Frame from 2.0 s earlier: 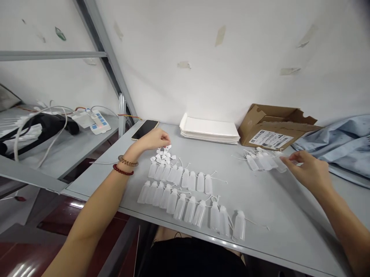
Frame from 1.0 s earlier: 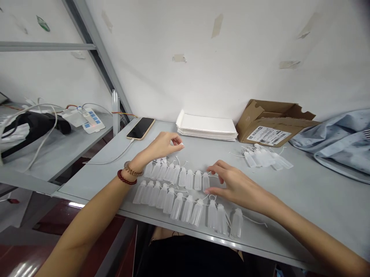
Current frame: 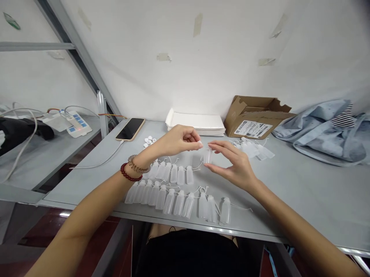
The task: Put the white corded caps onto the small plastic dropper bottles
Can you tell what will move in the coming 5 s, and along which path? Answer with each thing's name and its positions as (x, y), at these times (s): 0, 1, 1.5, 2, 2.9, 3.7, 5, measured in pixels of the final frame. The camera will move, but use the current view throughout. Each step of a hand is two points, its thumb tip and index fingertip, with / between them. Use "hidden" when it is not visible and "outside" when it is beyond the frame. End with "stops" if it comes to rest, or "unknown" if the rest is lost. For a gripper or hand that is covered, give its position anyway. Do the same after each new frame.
translucent dropper bottle: (208, 156) (207, 167) (208, 158) (206, 159) (208, 161) (208, 163) (231, 142)
small white cap: (200, 143) (198, 158) (201, 156) (199, 155) (201, 159) (203, 162) (227, 136)
left hand: (204, 146)/(200, 146) (203, 157)/(201, 166) (203, 158)/(201, 161) (203, 164)/(207, 154) (204, 161)/(198, 167) (206, 162)/(196, 170) (201, 153)/(200, 143)
right hand: (207, 164)/(206, 147) (213, 175)/(202, 159) (211, 158)/(204, 154) (211, 156)/(208, 169) (210, 159)/(203, 161) (210, 161)/(204, 164) (235, 140)/(234, 148)

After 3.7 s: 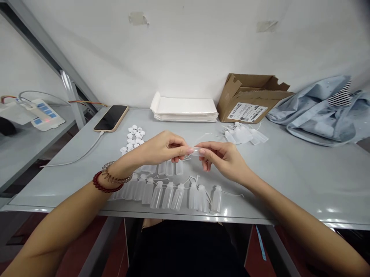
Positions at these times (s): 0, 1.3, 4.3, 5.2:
translucent dropper bottle: (198, 152) (225, 127) (229, 137) (229, 137)
small white cap: (192, 151) (219, 121) hidden hidden
small white cap: hidden hidden (139, 129) (150, 132)
white cord with loop: hidden (188, 158) (188, 158) (179, 158)
left hand: (195, 151)/(185, 160) (189, 142)/(189, 130) (141, 125)/(142, 127) (153, 134)/(152, 135)
right hand: (199, 150)/(193, 153) (228, 125)/(227, 134) (233, 143)/(224, 145) (177, 169)/(176, 156)

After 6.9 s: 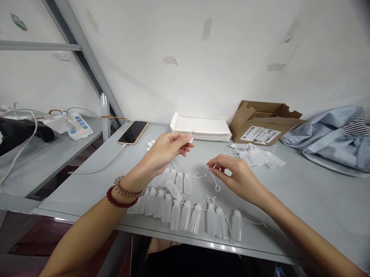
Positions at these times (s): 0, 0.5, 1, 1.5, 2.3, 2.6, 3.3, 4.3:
translucent dropper bottle: (173, 189) (173, 189) (174, 190) (211, 168) (223, 165) (224, 164) (223, 156) (237, 157)
small white cap: (190, 140) (174, 156) hidden hidden hidden hidden hidden (235, 154)
white cord with loop: (215, 180) (216, 185) (216, 180) (224, 161) (220, 150) (216, 152) (226, 147) hidden
left hand: (193, 134)/(192, 144) (181, 149)/(180, 155) (165, 191)/(174, 188) (213, 173)/(197, 175) (222, 172)/(211, 172) (224, 169)/(213, 171) (219, 160)/(222, 162) (238, 147)/(234, 156)
right hand: (213, 168)/(208, 171) (220, 187)/(214, 192) (219, 178)/(213, 183) (224, 162)/(222, 163) (233, 162)/(233, 159) (232, 160)/(228, 155) (228, 157)/(223, 153) (233, 157)/(243, 156)

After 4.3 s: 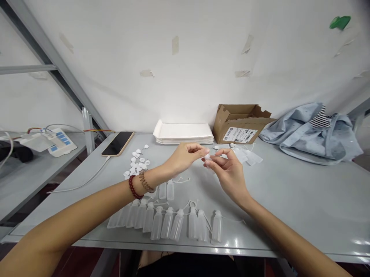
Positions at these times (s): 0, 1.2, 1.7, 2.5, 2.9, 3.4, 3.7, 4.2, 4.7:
translucent dropper bottle: (209, 159) (216, 166) (218, 165) (226, 158) (224, 156) (227, 157) (224, 168) (224, 168) hidden
translucent dropper bottle: (216, 226) (216, 226) (216, 226) (216, 226) (216, 226) (216, 226) (216, 226) (218, 219) (189, 163)
small white cap: (206, 156) (211, 164) (214, 162) (221, 153) (218, 153) (221, 154) (220, 161) (220, 161) hidden
small white cap: hidden hidden hidden hidden hidden hidden hidden (159, 157) (179, 153)
white cord with loop: hidden (208, 150) (216, 150) (214, 158) (217, 165) (215, 162) (212, 164) (212, 164) hidden
left hand: (210, 150)/(209, 158) (218, 160)/(205, 175) (220, 164)/(206, 174) (195, 151)/(189, 158) (147, 159)/(147, 157) (150, 162)/(153, 164) (154, 162)/(155, 163) (158, 159)/(161, 158) (181, 156)/(181, 152)
right hand: (207, 160)/(216, 157) (218, 151)/(220, 152) (218, 152)/(218, 155) (226, 150)/(226, 150) (222, 157)/(226, 156) (225, 157)/(233, 157) (214, 207)/(215, 193) (219, 230)/(213, 204) (189, 173)/(187, 150)

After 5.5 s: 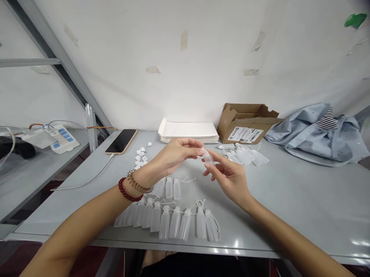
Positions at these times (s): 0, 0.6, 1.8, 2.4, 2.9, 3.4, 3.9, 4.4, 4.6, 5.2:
translucent dropper bottle: (209, 159) (207, 169) (206, 164) (211, 166) (205, 167) (209, 169) (216, 156) (228, 157) (223, 162) (223, 162)
small white cap: (203, 152) (200, 162) (200, 160) (205, 163) (199, 164) (204, 167) (209, 151) (223, 153) stops
left hand: (206, 151)/(204, 148) (202, 162)/(201, 161) (205, 155)/(192, 167) (208, 163)/(196, 173) (209, 158)/(192, 170) (209, 163)/(196, 176) (178, 151)/(169, 157) (152, 146)/(150, 147) (150, 145)/(149, 147) (156, 147)/(159, 148)
right hand: (208, 165)/(204, 149) (206, 162)/(203, 156) (206, 166)/(208, 161) (209, 160)/(213, 165) (205, 172)/(207, 172) (210, 163)/(213, 169) (214, 155)/(220, 159) (224, 157)/(229, 155) (226, 152)/(233, 155) (212, 257)/(200, 206)

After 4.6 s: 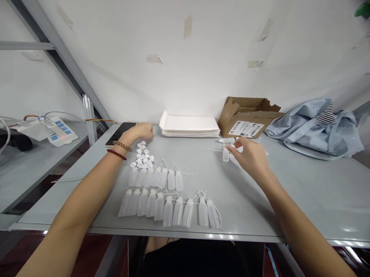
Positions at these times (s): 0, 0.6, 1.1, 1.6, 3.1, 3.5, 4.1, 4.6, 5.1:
translucent dropper bottle: (213, 214) (213, 214) (216, 210) (207, 155) (218, 166) (214, 163) (220, 159) (215, 166) (216, 170)
small white cap: hidden hidden hidden (197, 150) (214, 162) (207, 165) (207, 190) (202, 170) (211, 168)
left hand: (150, 139)/(149, 141) (157, 140)/(160, 142) (162, 140)/(167, 140) (195, 155)/(201, 150) (214, 163)/(219, 168) (216, 162)/(209, 164) (204, 192)/(208, 193) (199, 175)/(201, 175) (211, 171)/(210, 172)
right hand: (227, 146)/(234, 148) (213, 243)/(202, 197) (216, 228)/(207, 194) (207, 165)/(202, 144) (209, 157)/(211, 161) (207, 154)/(210, 159) (217, 148)/(217, 150) (210, 152)/(211, 157) (209, 155)/(208, 158)

